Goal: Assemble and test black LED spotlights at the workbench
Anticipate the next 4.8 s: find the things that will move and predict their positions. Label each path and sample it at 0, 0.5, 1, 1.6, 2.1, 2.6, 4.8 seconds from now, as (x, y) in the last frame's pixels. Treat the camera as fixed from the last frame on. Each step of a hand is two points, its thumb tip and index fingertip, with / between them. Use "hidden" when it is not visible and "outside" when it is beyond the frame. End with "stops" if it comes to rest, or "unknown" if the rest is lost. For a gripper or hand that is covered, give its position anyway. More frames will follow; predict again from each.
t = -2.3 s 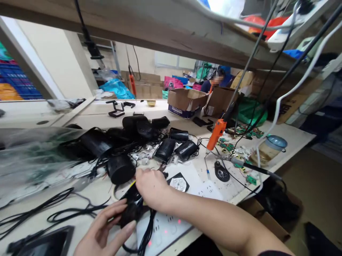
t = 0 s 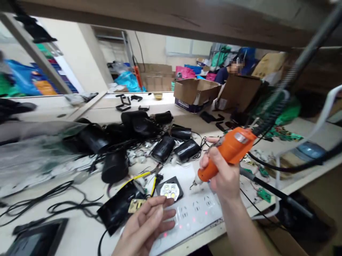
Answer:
orange electric screwdriver: (227, 153) (238, 176) (237, 183) (230, 184) (227, 185) (227, 185) hidden
black perforated pattern disc: (162, 204) (163, 201) (166, 202) (167, 207) (169, 207) (171, 206) (170, 192)
left hand: (161, 203)/(165, 199) (161, 202)/(165, 203) (162, 204)/(166, 203) (164, 204)/(168, 203) (166, 206)/(169, 204) (168, 206)/(171, 205) (173, 200)/(169, 189)
right hand: (212, 148)/(212, 140) (218, 172)/(209, 163) (214, 182)/(208, 169) (208, 184)/(203, 171) (199, 185)/(198, 173) (197, 186)/(196, 171) unknown

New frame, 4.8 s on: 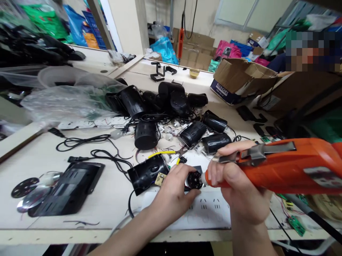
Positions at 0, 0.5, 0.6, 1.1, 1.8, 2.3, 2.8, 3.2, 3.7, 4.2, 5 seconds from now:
orange electric screwdriver: hidden (266, 165) (264, 164) (262, 162) (257, 174) (270, 178) (288, 180) (271, 172) (281, 177) (254, 169) (274, 146)
left hand: (196, 188)/(195, 177) (197, 189)/(198, 174) (196, 189)/(199, 172) (194, 188)/(196, 166) (190, 187)/(198, 171) (190, 187)/(197, 173) (190, 187)/(196, 174) (191, 186)/(197, 176) (191, 187)/(199, 173) (191, 183)/(200, 177) (194, 188)/(197, 174)

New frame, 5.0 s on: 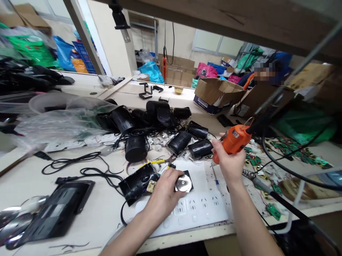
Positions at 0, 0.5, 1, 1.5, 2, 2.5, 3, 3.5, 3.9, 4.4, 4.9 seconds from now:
black spotlight housing with circuit board and cord: (137, 184) (137, 184) (137, 184) (137, 182) (141, 186) (139, 188) (143, 188) (146, 187) (147, 184) (143, 184) (142, 185)
black perforated pattern disc: (183, 183) (183, 180) (182, 180) (183, 177) (183, 170) hidden hidden hidden hidden hidden hidden
round LED and motor module: (184, 188) (184, 185) (182, 184) (181, 180) (180, 176) (146, 173) (136, 184) (141, 181) (150, 174) (145, 178) (143, 180)
left hand: (182, 192)/(184, 177) (180, 190)/(183, 168) (169, 189)/(183, 166) (150, 182)/(163, 170) (117, 201)/(132, 176) (136, 205)/(134, 178) (143, 206)/(140, 188) (147, 205)/(148, 186) (148, 204)/(146, 191) (143, 200)/(142, 190) (143, 203)/(141, 190)
right hand: (214, 140)/(221, 136) (203, 191)/(197, 190) (188, 192)/(185, 191) (189, 188)/(185, 188) (191, 181)/(184, 181) (154, 178)/(154, 182) (145, 186)/(145, 191) (151, 182)/(149, 186) (160, 175)/(160, 179) (155, 175)/(154, 178) (154, 177)/(153, 180)

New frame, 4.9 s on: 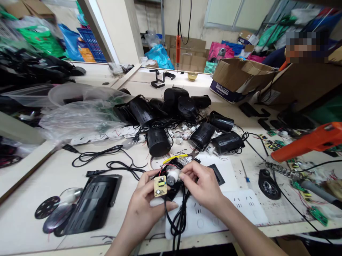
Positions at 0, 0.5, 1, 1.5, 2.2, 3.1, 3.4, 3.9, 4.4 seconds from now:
black spotlight housing with circuit board and cord: (170, 181) (173, 182) (173, 183) (172, 187) (170, 190) (165, 187) (166, 186) (162, 189) (161, 188)
round LED and motor module: (173, 177) (176, 178) (173, 181) (172, 183) (168, 186) (165, 181) (167, 180) (164, 181) (164, 181)
left hand: (176, 201)/(171, 186) (176, 204)/(175, 198) (176, 208)/(172, 195) (170, 214)/(172, 199) (173, 211)/(170, 198) (169, 203)/(165, 190) (170, 202)/(166, 188) (166, 203)/(158, 186) (165, 198)/(159, 185)
right hand: (183, 174)/(183, 178) (187, 178)/(186, 183) (186, 178)/(184, 183) (181, 185)/(182, 185) (179, 183)/(178, 187) (178, 178)/(172, 182) (179, 178)/(175, 182) (175, 178)/(172, 186) (176, 177)/(172, 183)

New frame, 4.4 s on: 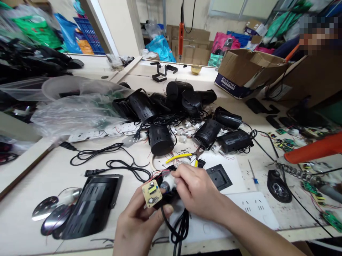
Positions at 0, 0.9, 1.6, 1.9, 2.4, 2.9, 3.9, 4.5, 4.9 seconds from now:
black spotlight housing with circuit board and cord: (164, 188) (169, 190) (172, 181) (172, 182) (157, 173) (136, 171) (205, 204) outside outside
round LED and motor module: (168, 183) (172, 185) (173, 175) (173, 177) (158, 170) (138, 168) (206, 200) outside (264, 255)
left hand: (169, 202)/(162, 187) (176, 206)/(169, 183) (184, 199)/(174, 180) (185, 201)/(173, 178) (167, 192)/(158, 180) (149, 187)/(138, 178) (185, 231)/(178, 204) (256, 241)/outside (251, 232)/outside
right hand: (181, 179)/(176, 186) (185, 179)/(176, 187) (202, 175)/(187, 172) (198, 181)/(181, 175) (214, 176)/(203, 175) (201, 179)/(189, 175) (222, 181)/(212, 194) outside (281, 202)/(271, 204)

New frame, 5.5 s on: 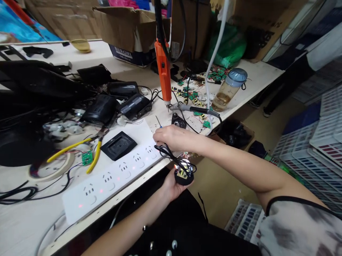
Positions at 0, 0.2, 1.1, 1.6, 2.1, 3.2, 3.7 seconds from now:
black spotlight housing with circuit board and cord: (184, 171) (182, 173) (182, 179) (178, 178) (181, 180) stops
left hand: (179, 167)/(187, 167) (178, 168)/(185, 168) (179, 173)/(186, 174) (175, 173)/(183, 174) (177, 174)/(187, 177) stops
right hand: (159, 142)/(159, 146) (161, 140)/(159, 146) (164, 136)/(160, 145) (161, 137)/(159, 143) stops

